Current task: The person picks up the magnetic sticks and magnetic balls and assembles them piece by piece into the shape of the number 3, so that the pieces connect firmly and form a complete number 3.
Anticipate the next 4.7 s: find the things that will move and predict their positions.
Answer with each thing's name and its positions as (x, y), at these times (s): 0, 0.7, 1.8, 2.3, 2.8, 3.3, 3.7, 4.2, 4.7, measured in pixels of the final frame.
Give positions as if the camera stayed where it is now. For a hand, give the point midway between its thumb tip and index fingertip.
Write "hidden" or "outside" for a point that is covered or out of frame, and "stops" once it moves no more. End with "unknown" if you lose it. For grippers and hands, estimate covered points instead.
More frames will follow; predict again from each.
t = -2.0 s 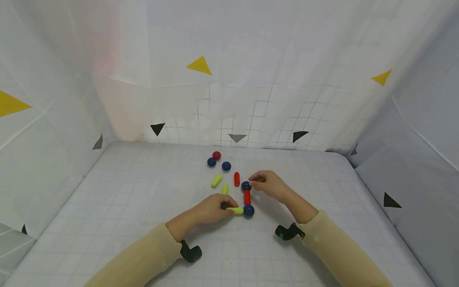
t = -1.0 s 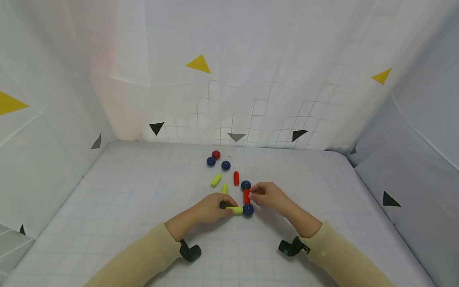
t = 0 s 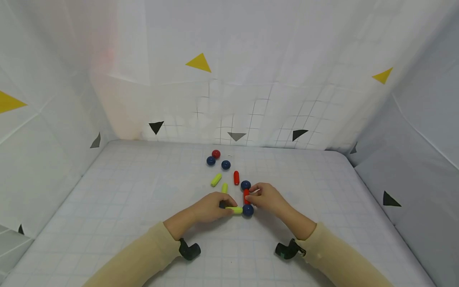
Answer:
red magnetic stick: (236, 178) (236, 178) (236, 177) (237, 177) (235, 177) (238, 171) (238, 167) (242, 170) (243, 173)
left hand: (240, 210) (241, 190) (244, 175) (243, 178) (241, 178) (244, 171) (245, 167) (249, 170) (250, 174)

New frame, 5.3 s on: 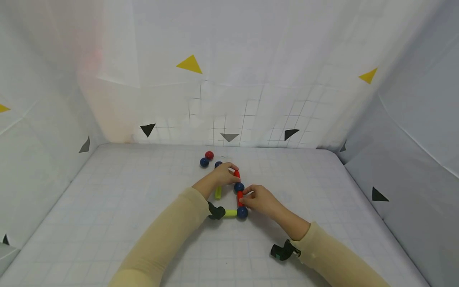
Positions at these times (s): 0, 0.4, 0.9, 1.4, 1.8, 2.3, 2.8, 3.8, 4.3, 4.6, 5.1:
blue magnetic ball: (204, 163) (204, 163) (204, 163) (204, 163) (204, 163) (204, 162) (203, 161) (204, 162) (206, 158) (216, 157) (230, 161)
left hand: (244, 175) (244, 175) (244, 175) (242, 174) (237, 171) (224, 163) (213, 159) (211, 161) (214, 157) (222, 155) (235, 160)
right hand: (246, 198) (245, 198) (246, 197) (248, 188) (245, 188) (244, 190) stops

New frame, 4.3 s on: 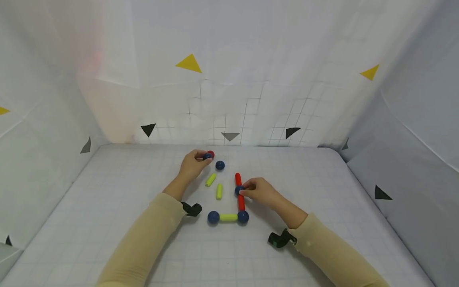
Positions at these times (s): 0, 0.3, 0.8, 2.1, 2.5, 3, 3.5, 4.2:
blue magnetic ball: (207, 158) (217, 156) (231, 161) (237, 169) stops
left hand: (214, 156) (222, 155) (236, 159) (243, 168) (244, 169) (243, 168) (240, 166) (227, 168)

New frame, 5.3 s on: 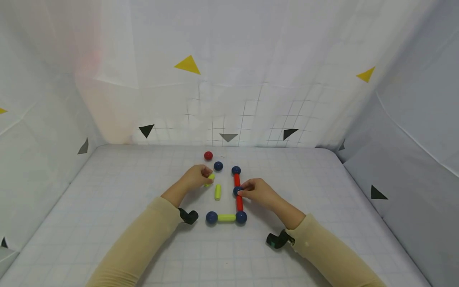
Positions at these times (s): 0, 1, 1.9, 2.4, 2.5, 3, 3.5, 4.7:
yellow-green magnetic stick: (210, 179) (212, 175) (221, 173) stops
left hand: (217, 178) (218, 175) (227, 173) (229, 173) (230, 173) (230, 174) (228, 175) (222, 170)
right hand: (244, 192) (246, 180) (239, 170) stops

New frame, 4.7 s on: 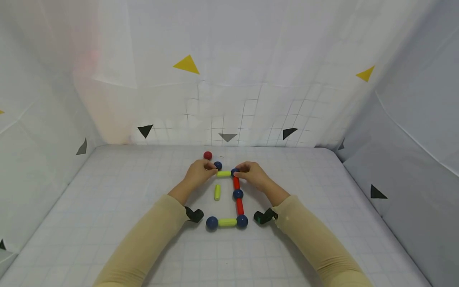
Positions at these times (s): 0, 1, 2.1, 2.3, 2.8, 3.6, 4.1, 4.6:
blue magnetic ball: (218, 166) (218, 166) (210, 170) stops

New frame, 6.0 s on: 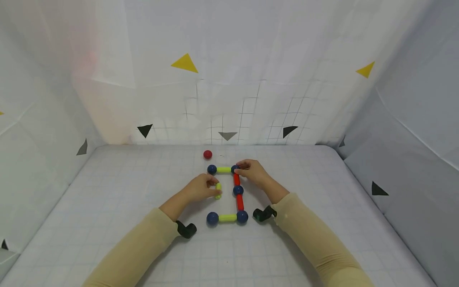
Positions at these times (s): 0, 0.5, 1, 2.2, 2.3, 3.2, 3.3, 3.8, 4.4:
right hand: (240, 168) (244, 172) (245, 180) (243, 188) stops

